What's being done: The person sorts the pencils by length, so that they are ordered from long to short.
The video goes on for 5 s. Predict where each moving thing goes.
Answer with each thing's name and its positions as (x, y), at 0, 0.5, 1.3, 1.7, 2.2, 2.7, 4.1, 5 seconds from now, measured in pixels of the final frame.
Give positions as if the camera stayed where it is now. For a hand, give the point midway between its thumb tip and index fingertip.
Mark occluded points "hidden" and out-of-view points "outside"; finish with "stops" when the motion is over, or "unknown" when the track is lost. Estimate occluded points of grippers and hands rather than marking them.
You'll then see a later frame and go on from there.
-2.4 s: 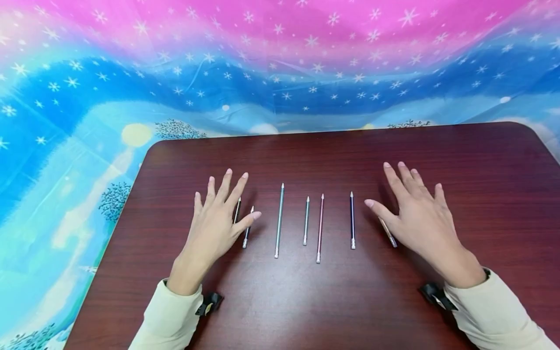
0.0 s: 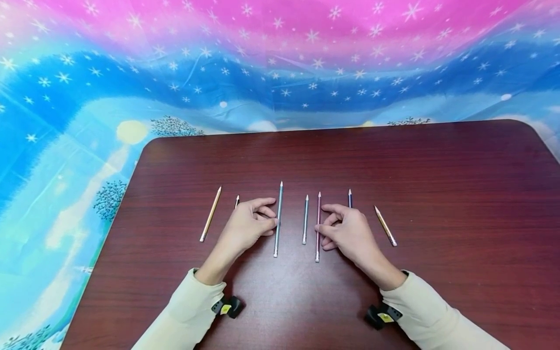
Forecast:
long teal pencil: (278, 219) (278, 219) (279, 219) (279, 219) (279, 219) (279, 218) (276, 218) (259, 197)
pink pencil: (318, 227) (318, 227) (319, 227) (319, 227) (320, 227) (321, 227) (323, 225) (303, 203)
left hand: (279, 212) (282, 213) (284, 212) (284, 212) (283, 213) (282, 215) (278, 215) (259, 193)
right hand: (322, 218) (321, 218) (321, 218) (321, 218) (323, 219) (323, 219) (323, 216) (307, 193)

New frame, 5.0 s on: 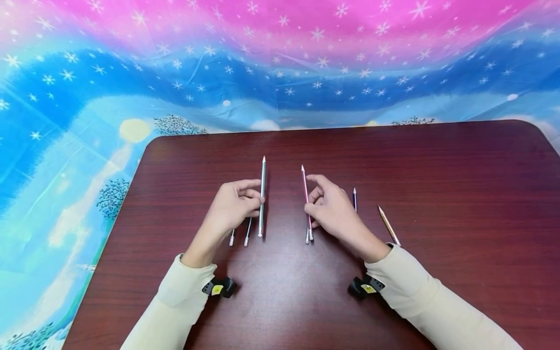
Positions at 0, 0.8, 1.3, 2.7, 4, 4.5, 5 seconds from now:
long teal pencil: (263, 196) (236, 167) (238, 161) (241, 161) stops
pink pencil: (307, 202) (278, 179) (271, 173) (261, 167) (258, 165) stops
left hand: (263, 192) (237, 162) (240, 156) (243, 155) stops
right hand: (310, 192) (279, 169) (275, 165) (265, 158) (258, 158) stops

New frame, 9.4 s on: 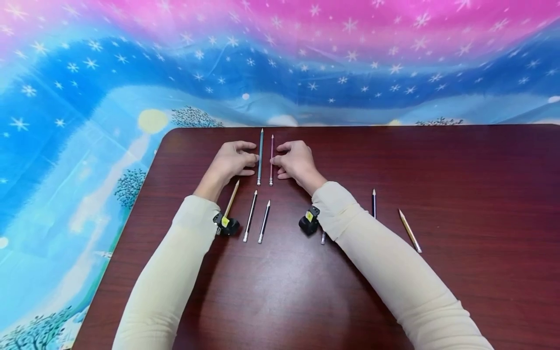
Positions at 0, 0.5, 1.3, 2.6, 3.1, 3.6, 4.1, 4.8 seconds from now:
dark blue pencil: (374, 207) (374, 207) (374, 207) (374, 207) (376, 219) stops
left hand: (260, 150) (256, 156) (251, 180) (230, 199) (233, 203) stops
right hand: (275, 154) (290, 156) (345, 180) (378, 209) (378, 214) stops

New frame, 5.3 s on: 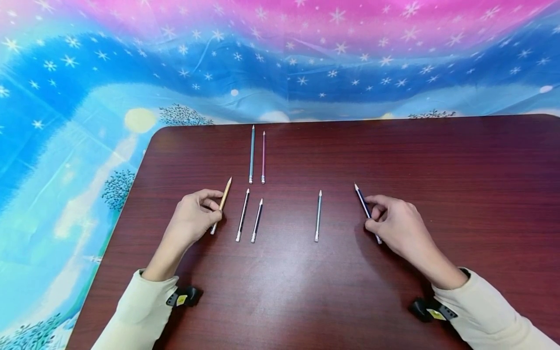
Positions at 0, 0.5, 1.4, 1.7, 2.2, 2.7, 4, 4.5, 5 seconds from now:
long yellow pencil: (221, 205) (220, 203) (235, 190) (245, 183) (263, 165) (275, 157) (279, 160) (275, 159) (274, 159)
dark blue pencil: (367, 213) (366, 211) (354, 199) (346, 191) (336, 180) (335, 177) (318, 163) (314, 162) (312, 161)
left hand: (222, 205) (222, 203) (237, 190) (246, 183) (265, 165) (278, 158) (280, 159) (276, 159) (274, 158)
right hand: (371, 211) (367, 210) (358, 196) (348, 188) (340, 176) (337, 172) (321, 160) (317, 158) (315, 159)

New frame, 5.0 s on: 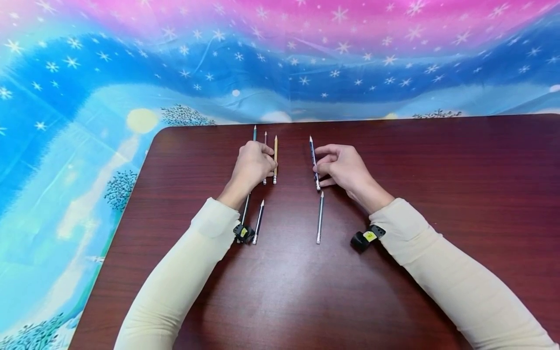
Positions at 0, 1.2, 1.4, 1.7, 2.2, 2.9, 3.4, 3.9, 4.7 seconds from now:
dark blue pencil: (314, 162) (303, 162) (300, 162) (294, 161) (288, 160) stops
right hand: (317, 160) (305, 159) (302, 159) (296, 158) (291, 157) stops

